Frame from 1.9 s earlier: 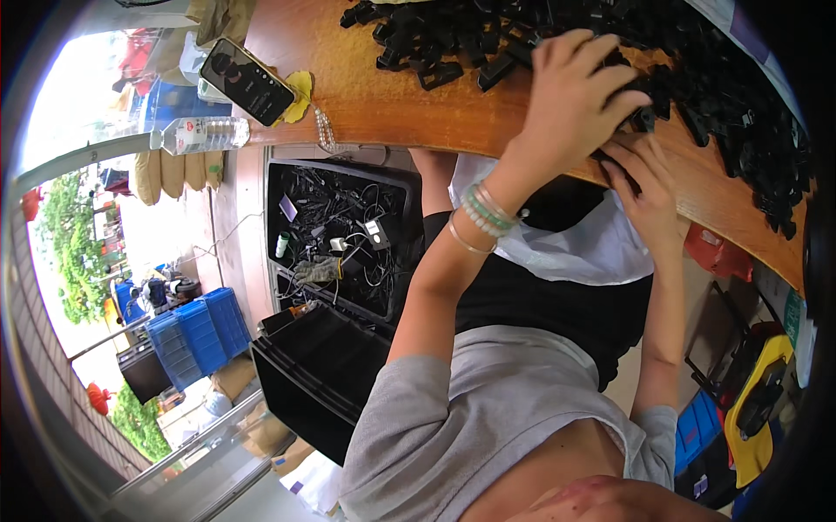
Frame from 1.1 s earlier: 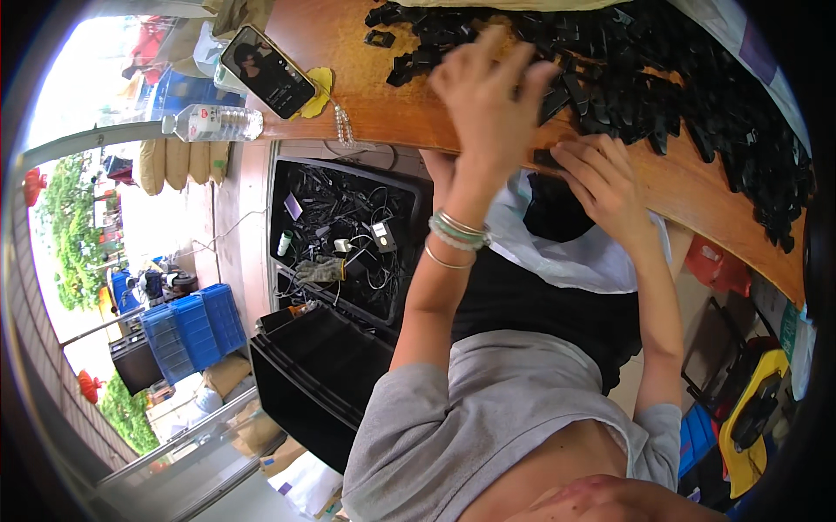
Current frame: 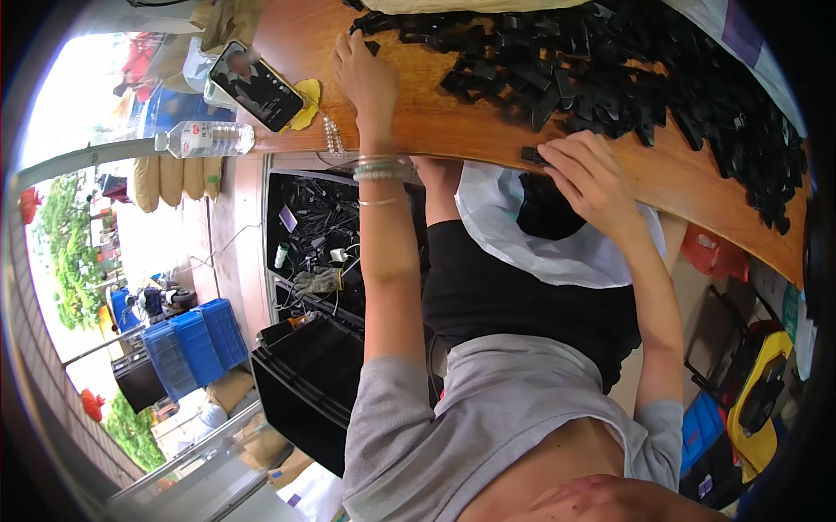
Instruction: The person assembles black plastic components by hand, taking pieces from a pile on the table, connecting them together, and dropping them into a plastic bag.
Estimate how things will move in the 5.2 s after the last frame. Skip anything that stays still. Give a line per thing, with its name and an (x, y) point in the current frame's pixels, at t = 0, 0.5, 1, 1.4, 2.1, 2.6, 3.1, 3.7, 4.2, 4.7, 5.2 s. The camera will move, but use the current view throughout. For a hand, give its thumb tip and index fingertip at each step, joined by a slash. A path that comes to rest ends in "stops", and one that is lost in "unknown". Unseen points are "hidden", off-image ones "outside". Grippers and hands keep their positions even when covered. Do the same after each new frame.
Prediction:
black plastic clip lever: (533, 155) (590, 143) (613, 166) (614, 193) hidden hidden hidden hidden hidden hidden hidden
black plastic clip frame: (370, 48) (447, 75) (596, 164) (605, 186) hidden hidden hidden hidden hidden hidden hidden
black plastic clip lever: hidden hidden hidden hidden (595, 150) (611, 146) (632, 152) (616, 181) hidden hidden hidden
black plastic clip frame: hidden hidden hidden hidden hidden (541, 149) (603, 173) (587, 184) hidden hidden hidden
black plastic clip frame: hidden hidden hidden hidden hidden hidden hidden hidden hidden (597, 156) (592, 175)
black plastic clip lever: hidden hidden hidden hidden hidden hidden hidden hidden hidden (646, 161) (621, 177)
left hand: (372, 51)/(367, 33) (514, 116)/(501, 88) (610, 186)/(610, 158) (592, 188)/(597, 167) (565, 124)/(552, 106) (562, 128)/(551, 113) (597, 181)/(602, 151) (599, 190)/(602, 158) (572, 109)/(560, 108) (599, 167)/(590, 136) (610, 189)/(609, 164)
right hand: (554, 168)/(547, 144) (593, 161)/(597, 137) (622, 188)/(625, 160) (619, 196)/(621, 174) (592, 154)/(604, 136) (604, 157)/(622, 157) (628, 173)/(639, 166) (616, 193)/(619, 166) (625, 151)/(632, 132) (643, 179)/(655, 161) (622, 192)/(624, 174)

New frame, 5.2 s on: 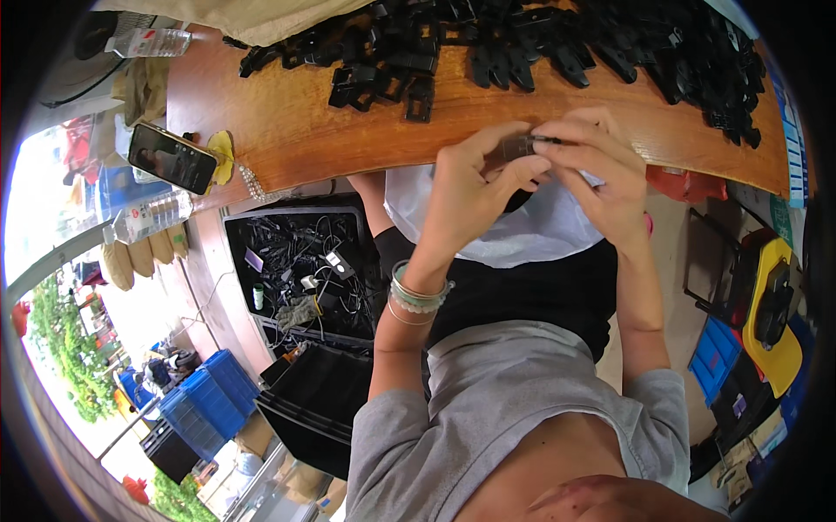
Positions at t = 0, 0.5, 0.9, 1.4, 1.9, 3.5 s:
black plastic clip frame: (512, 147) (525, 160) (528, 167) (547, 161) (452, 152) hidden
black plastic clip lever: (545, 141) (551, 160) (549, 166) (566, 155) (461, 154) hidden
black plastic clip frame: (419, 99) (419, 99) (419, 99) (419, 99) (419, 99) (488, 114)
left hand: (537, 157)/(531, 129) (534, 177)/(528, 141) (528, 183)/(523, 152) (548, 172)/(545, 138) (459, 116)/(455, 122) (494, 125)/(480, 108)
right hand: (552, 157)/(546, 137) (553, 174)/(546, 141) (553, 181)/(544, 152) (572, 159)/(563, 133) (541, 88)/(534, 64) (558, 46)/(561, 28)

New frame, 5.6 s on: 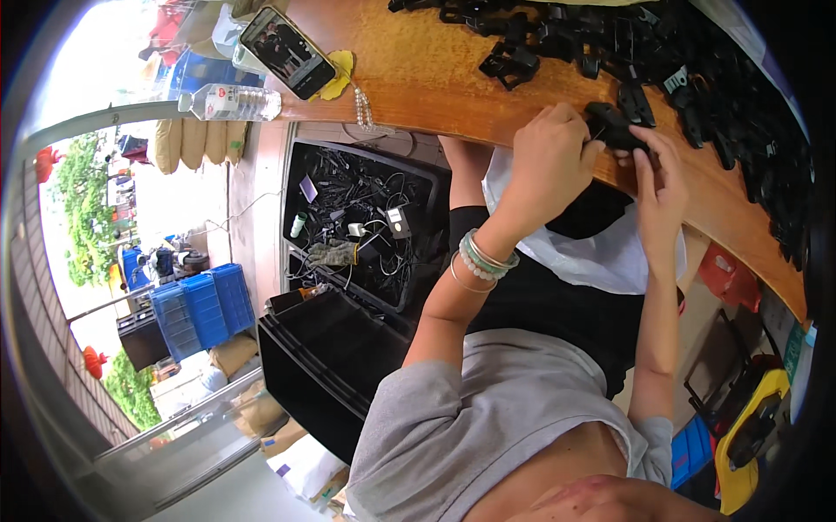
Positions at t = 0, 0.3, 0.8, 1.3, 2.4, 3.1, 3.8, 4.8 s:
black plastic clip frame: hidden (572, 134) (605, 143) (629, 159) hidden hidden hidden hidden
black plastic clip frame: hidden hidden hidden hidden hidden (586, 115) (626, 163) hidden
black plastic clip lever: hidden hidden hidden hidden (697, 143) (676, 142) (654, 169) hidden
left hand: (593, 139)/(578, 136) (601, 141)/(582, 133) (628, 141)/(615, 127) (644, 178)/(641, 160) (587, 109)/(580, 114) (576, 112)/(584, 93) (637, 184)/(638, 168) (620, 143)/(622, 132)
right hand: (638, 147)/(631, 127) (636, 119)/(633, 99) (681, 161)/(667, 141) (673, 173)/(663, 155) (688, 134)/(701, 130) (679, 150)/(689, 135) (663, 174)/(660, 157) (676, 167)/(674, 155)

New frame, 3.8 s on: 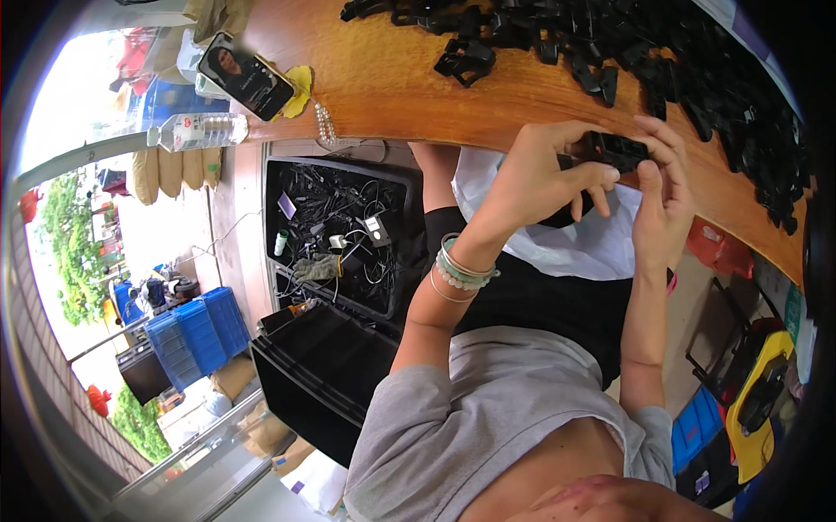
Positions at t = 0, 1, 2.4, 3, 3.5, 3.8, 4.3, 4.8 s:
black plastic clip frame: hidden hidden (611, 124) (605, 141) hidden hidden hidden hidden
black plastic clip lever: hidden hidden (654, 127) (627, 147) hidden hidden hidden hidden
black plastic clip lever: hidden hidden hidden (626, 102) (626, 102) (630, 121) (642, 108) (630, 121)
black plastic clip frame: hidden hidden (552, 71) (552, 71) (552, 71) (548, 71) (541, 70) (599, 123)
left hand: (612, 169)/(612, 152) (592, 127)/(594, 116) (623, 132)/(614, 95) (609, 153)/(616, 119) (535, 77)/(542, 62) (532, 79)/(544, 62) (559, 68)/(556, 55) (610, 146)/(604, 114)
right hand: (640, 155)/(635, 138) (654, 146)/(651, 134) (663, 134)/(663, 117) (621, 151)/(625, 133) (643, 111)/(623, 81) (620, 132)/(635, 115) (636, 125)/(649, 116) (633, 143)/(641, 121)

